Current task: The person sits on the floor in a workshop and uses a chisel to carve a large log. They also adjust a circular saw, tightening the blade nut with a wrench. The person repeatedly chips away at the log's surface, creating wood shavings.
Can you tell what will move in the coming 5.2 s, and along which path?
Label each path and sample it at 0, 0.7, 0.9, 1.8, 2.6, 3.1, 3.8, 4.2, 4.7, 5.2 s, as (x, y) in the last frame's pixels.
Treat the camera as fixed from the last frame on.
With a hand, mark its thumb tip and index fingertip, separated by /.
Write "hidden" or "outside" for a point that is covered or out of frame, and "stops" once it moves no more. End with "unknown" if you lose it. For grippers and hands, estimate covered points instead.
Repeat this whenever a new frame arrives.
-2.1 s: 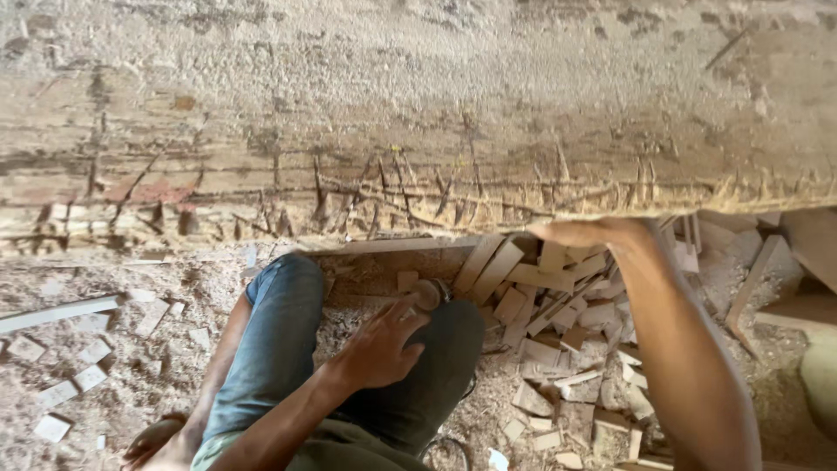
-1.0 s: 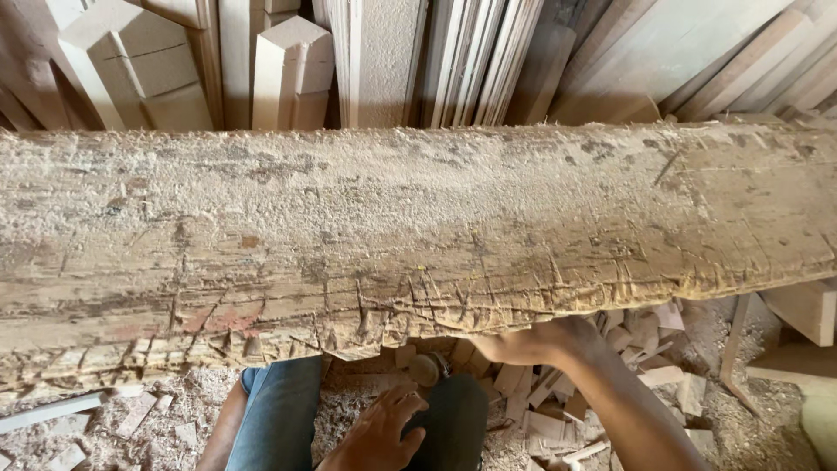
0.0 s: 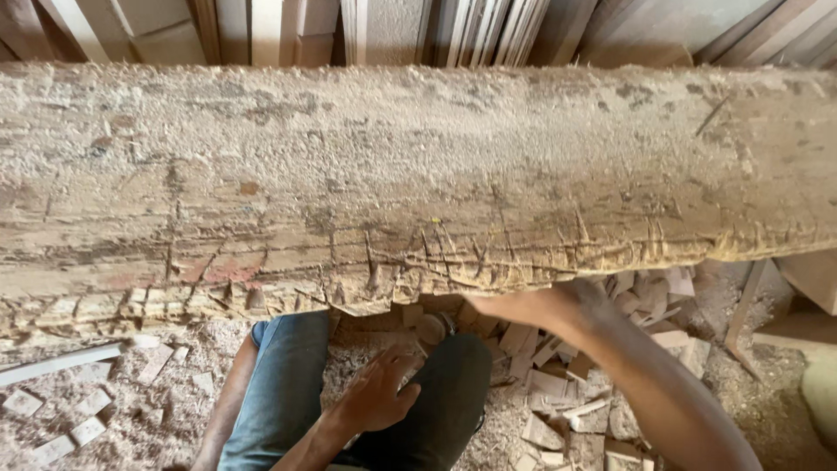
left hand: (415, 388)/(417, 361) (422, 401)/(423, 376) (426, 402)/(426, 376) (416, 400)/(416, 375) (415, 403)/(416, 377) (411, 405)/(412, 378) (443, 367)/(450, 349) (460, 354)/(472, 335) (470, 351)/(481, 330) (468, 325)/(480, 315)
right hand: (478, 289)/(486, 257) (579, 247)/(585, 254) (569, 226)/(572, 232) (577, 232)/(576, 238) (591, 254)/(591, 257) (596, 239)/(592, 232) (564, 238)/(571, 258) (563, 245)/(573, 262) (553, 232)/(562, 246) (576, 256)/(574, 262)

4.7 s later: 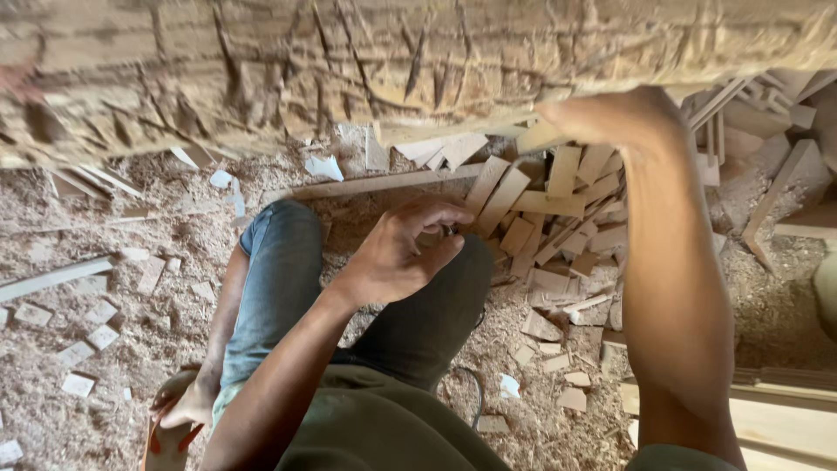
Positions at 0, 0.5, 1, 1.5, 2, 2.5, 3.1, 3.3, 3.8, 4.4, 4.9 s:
yellow and orange screwdrivers: hidden hidden hidden (581, 193) (545, 209) (497, 180) (473, 244) (494, 229) (480, 256) (468, 257) (447, 251)
red-handled tool: hidden hidden hidden (596, 161) (558, 167) (523, 214) (500, 233) (538, 232) (687, 92) hidden hidden
left hand: (454, 243)/(467, 220) (451, 214)/(465, 202) (480, 224)/(495, 209) (536, 148)/(586, 164) (525, 152)/(584, 122) (509, 179)/(544, 164) (464, 201)/(501, 198) (497, 213)/(528, 203) (487, 228)/(519, 228) (468, 220)/(500, 219) (446, 217)/(477, 217)
right hand: (558, 104)/(568, 119) (585, 132)/(582, 139) (626, 130)/(604, 131) (567, 182)/(567, 187) (543, 219)/(537, 215) (651, 244)/(662, 245) (559, 207)/(551, 192) (541, 246)/(545, 222) (662, 82)/(679, 86) (606, 118)/(606, 107) (506, 144)/(553, 166)

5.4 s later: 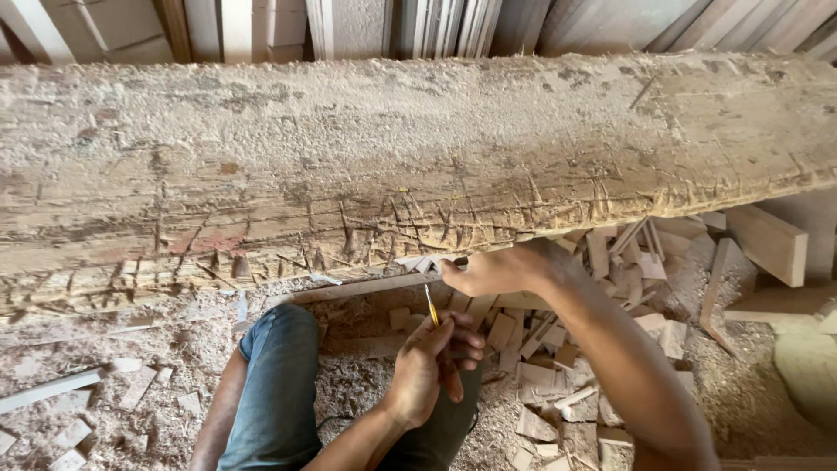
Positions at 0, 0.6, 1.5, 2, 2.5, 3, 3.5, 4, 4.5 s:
yellow and orange screwdrivers: (441, 340) (427, 341) (438, 339) (433, 330) (434, 334) (433, 335) (445, 329) (399, 359) (298, 416)
pointed metal file: hidden hidden hidden hidden hidden hidden (504, 302) (410, 381) (306, 421)
left hand: (442, 319)/(467, 326) (424, 315)/(447, 319) (435, 315)/(461, 323) (429, 308)/(452, 325) (431, 309)/(455, 316) (429, 303)/(454, 309) (438, 294)/(467, 302) (404, 352)/(424, 365) (299, 400)/(323, 408)
right hand: (450, 289)/(464, 295) (482, 283)/(524, 289) (499, 307)/(480, 272) (443, 310)/(435, 273) (447, 284)/(451, 274) (494, 261)/(506, 276) (492, 305)/(495, 275) (414, 442)/(392, 423) (478, 335)/(475, 325)

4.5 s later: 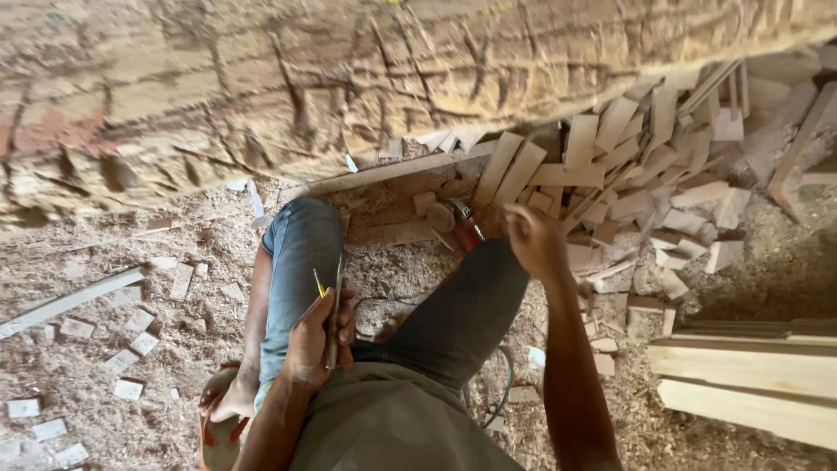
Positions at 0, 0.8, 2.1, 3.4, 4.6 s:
yellow and orange screwdrivers: (327, 307) (303, 311) (302, 301) (318, 292) (315, 281)
pointed metal file: (336, 311) (312, 320) (312, 318) (328, 303) (327, 290)
red angle grinder: (455, 222) (483, 263) hidden hidden hidden
left hand: (326, 293)/(351, 299) (308, 296)/(329, 304) (310, 294)/(328, 300) (325, 282)/(344, 288) (323, 276)/(340, 283)
right hand: (510, 218)/(508, 207) (492, 241)/(501, 216) (549, 178)/(547, 174) (519, 119)/(589, 133) (539, 148)/(560, 88)

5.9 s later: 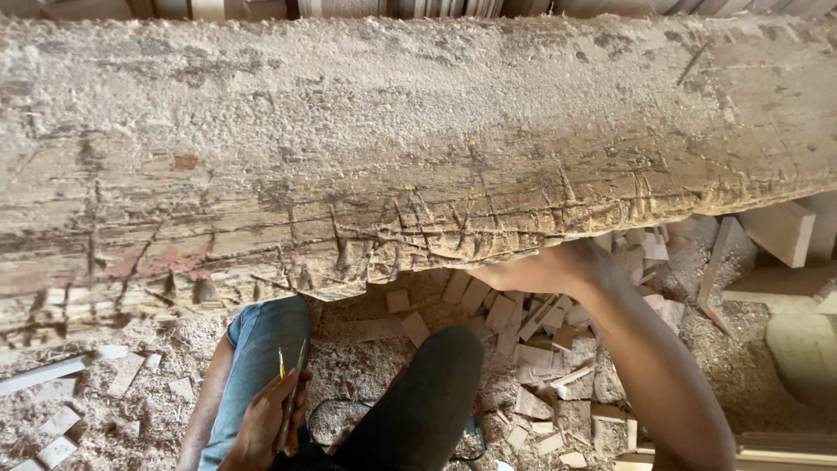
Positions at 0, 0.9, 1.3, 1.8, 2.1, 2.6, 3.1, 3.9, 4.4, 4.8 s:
yellow and orange screwdrivers: (284, 382) (361, 376) (364, 374) (351, 373) (353, 376) (357, 377) (412, 343) (559, 238) (568, 193) hidden
pointed metal file: (293, 395) (365, 384) (369, 380) (356, 377) (359, 380) (362, 378) (427, 348) (542, 214) hidden hidden
small metal wrench: hidden hidden hidden hidden hidden hidden (553, 257) (473, 349) (480, 382) hidden
left hand: (292, 371)/(310, 379) (370, 350)/(383, 368) (372, 348)/(387, 366) (358, 347)/(375, 366) (364, 350)/(380, 366) (367, 351)/(382, 368) (421, 328)/(447, 335) (528, 218)/(552, 217) (563, 199)/(538, 175) (605, 296)/(522, 201)
right hand: (545, 256)/(489, 260) (423, 248)/(438, 232) (429, 254)/(444, 250) (475, 251)/(478, 259) (494, 250)/(496, 242) (497, 229)/(488, 231) (575, 243)/(587, 226) (481, 349)/(483, 326) (490, 371)/(490, 347) (471, 356)/(470, 334)

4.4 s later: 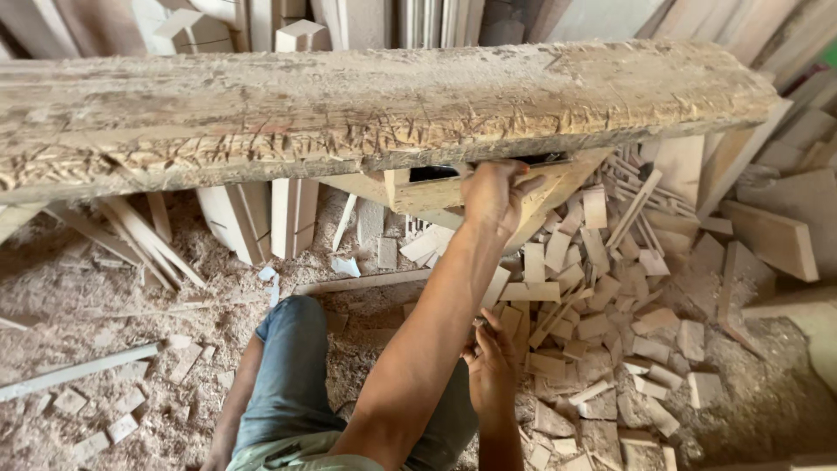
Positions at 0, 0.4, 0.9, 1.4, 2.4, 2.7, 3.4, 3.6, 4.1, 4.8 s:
small metal wrench: (476, 343) hidden hidden hidden hidden hidden hidden hidden hidden outside
left hand: (511, 168)/(498, 161) (535, 212)/(476, 162) (452, 280)/(460, 242) (125, 380)/(117, 341) outside outside outside outside outside outside
right hand: (484, 331)/(483, 312) (470, 329)/(470, 312) (316, 262)/(317, 270) (193, 309)/(204, 304) outside unknown

